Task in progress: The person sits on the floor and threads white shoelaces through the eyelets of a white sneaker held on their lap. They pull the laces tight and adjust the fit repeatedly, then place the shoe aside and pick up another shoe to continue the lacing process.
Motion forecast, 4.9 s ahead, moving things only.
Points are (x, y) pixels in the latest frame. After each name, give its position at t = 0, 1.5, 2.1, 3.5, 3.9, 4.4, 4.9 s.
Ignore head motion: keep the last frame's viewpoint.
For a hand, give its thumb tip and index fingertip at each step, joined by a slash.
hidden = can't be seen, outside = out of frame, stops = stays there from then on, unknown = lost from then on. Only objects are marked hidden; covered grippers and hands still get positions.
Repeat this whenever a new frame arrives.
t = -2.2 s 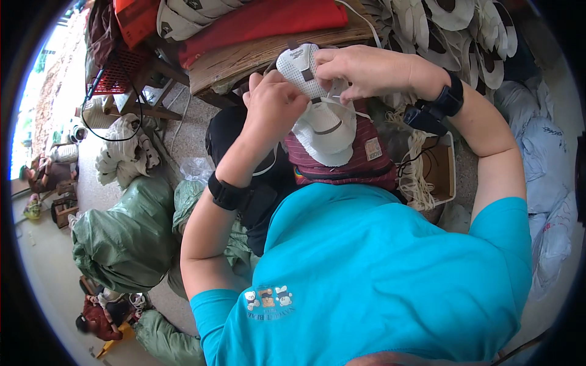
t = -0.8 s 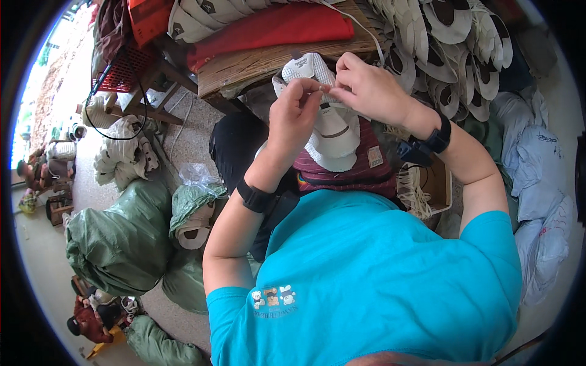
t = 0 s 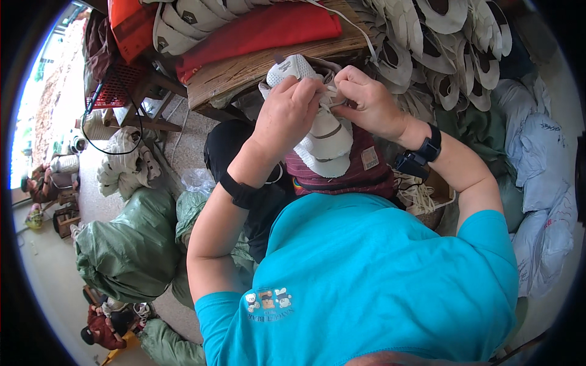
white sneaker upper: (320, 116) (315, 121) (314, 122) (307, 134) (312, 121) (309, 119) (309, 117)
white shoelace: (327, 97) (320, 95) (324, 98) (329, 120) (278, 102) (289, 100) (271, 89)
left hand: (318, 96)/(321, 89) (313, 96)/(317, 83) (307, 106)/(315, 98) (304, 141)/(332, 148) (236, 91)/(256, 89) (233, 75)/(259, 73) (155, 13)/outside
right hand: (339, 109)/(341, 95) (326, 98)/(333, 95) (322, 86)/(325, 87) unknown

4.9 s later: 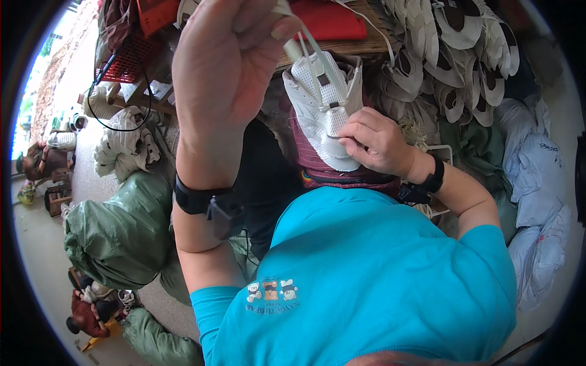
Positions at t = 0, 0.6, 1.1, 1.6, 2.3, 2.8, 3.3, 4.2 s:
white shoelace: (322, 70) (312, 93) (327, 102) (326, 101) (329, 104) (329, 104) (329, 104) (334, 101)
left hand: outside (149, 88)/(156, 82) (116, 169)/(119, 166) (279, 96)/(292, 100) (305, 110)/(313, 124) (306, 108)/(310, 124) (303, 109)/(300, 90) (336, 61)/(334, 72)
right hand: (348, 141)/(346, 134) (387, 11)/(371, 6) (510, 63)/(506, 58) (364, 94)/(359, 87) (359, 90)/(362, 94) (354, 95)/(362, 96) (350, 97)/(361, 99) (351, 95)/(358, 86)

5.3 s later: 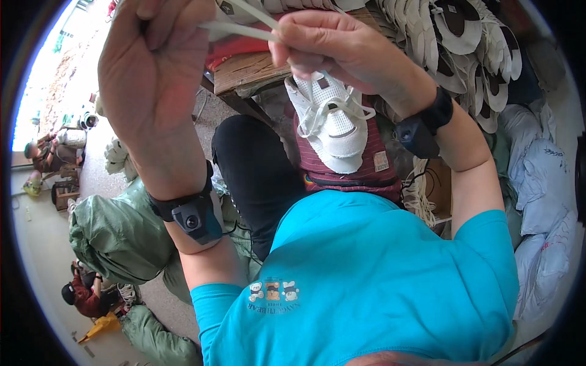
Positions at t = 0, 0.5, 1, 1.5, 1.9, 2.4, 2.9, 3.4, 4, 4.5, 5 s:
white shoelace: (322, 102) (330, 100) (330, 91) (324, 96) (326, 100) (326, 103) (326, 106) (327, 105) (328, 105) (330, 105) (325, 107)
left hand: outside (312, 127)/(310, 118) (323, 60)/(329, 54) (177, 81)/(183, 82) (142, 143)/(146, 139) (280, 100)/(289, 100) (298, 107)/(307, 115) (306, 105)/(299, 112) (299, 105)/(298, 95) (312, 86)/(308, 96) (295, 69)/(305, 77)

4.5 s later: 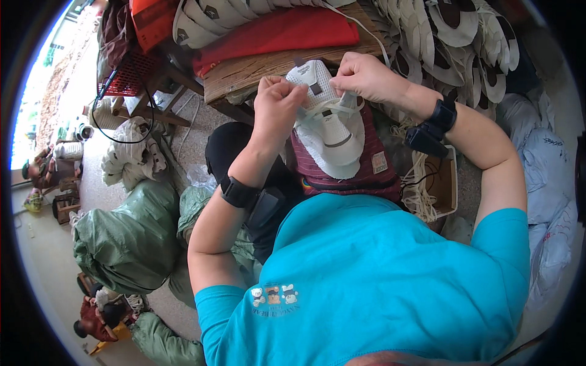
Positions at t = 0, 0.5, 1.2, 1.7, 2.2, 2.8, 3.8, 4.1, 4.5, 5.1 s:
white shoelace: (325, 107) (320, 110) (320, 109) (320, 108) (314, 108) (327, 101) (325, 104) (329, 104) (332, 101) (333, 83)
left hand: (306, 89)/(302, 98) (287, 73)/(298, 79) (304, 92)/(312, 91) (308, 100)/(299, 97) (279, 100)/(284, 92) (308, 99)/(306, 96) (308, 103)/(302, 96) (319, 109)/(309, 106) (303, 134)/(299, 121) (303, 92)/(299, 84)
right hand: (332, 85)/(344, 89) (326, 74)/(320, 67) (330, 89)/(328, 82) (319, 88)/(313, 79) (246, 52)/(245, 49) (266, 44)/(264, 36) (338, 68)/(339, 63) (327, 62)/(326, 64) (476, 8)/(475, 8) (334, 113)/(337, 102)

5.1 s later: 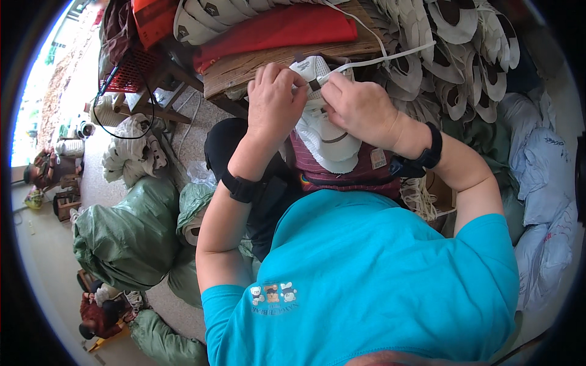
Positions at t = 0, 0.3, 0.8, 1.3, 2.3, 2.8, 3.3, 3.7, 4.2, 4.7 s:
white shoelace: (331, 79) (320, 96) (312, 93) (313, 91) (315, 96) stops
left hand: (301, 88)/(296, 80) (292, 86)/(287, 84) (156, 127)/(152, 131) (202, 123)/(199, 122) (154, 154)/(154, 141) (138, 154)/(144, 141) (307, 106)/(301, 100) (294, 105)/(288, 102) (255, 99)/(259, 93) (289, 105)/(294, 111)
right hand: (331, 109)/(334, 98) (338, 92)/(338, 93) (341, 85)/(342, 89) (333, 90)/(336, 84) (370, 72)/(367, 68) (449, 49)/(444, 44) (334, 96)/(332, 87) (340, 88)/(341, 83) (351, 80)/(349, 90) (349, 83)/(350, 93)

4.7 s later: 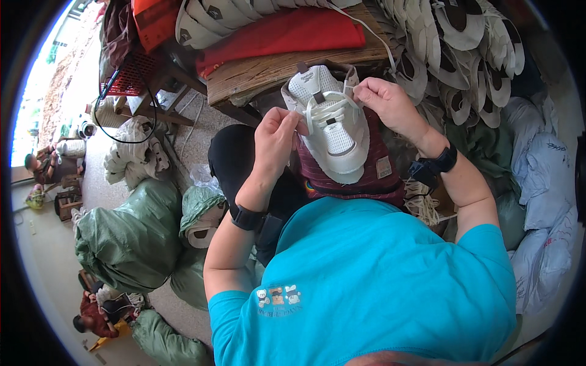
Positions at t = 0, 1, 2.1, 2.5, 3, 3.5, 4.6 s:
left hand: (295, 113)/(300, 119) (290, 107)/(288, 94) (272, 38)/(287, 45) (324, 99)/(322, 93) (211, 87)/(215, 98) (255, 96)/(257, 93) (278, 101)/(275, 109)
right hand: (356, 91)/(356, 101) (359, 90)/(358, 76) (300, 53)/(298, 70) (299, 87)/(300, 95) (367, 42)/(356, 37) (363, 79)/(366, 78) (344, 78)/(355, 74)

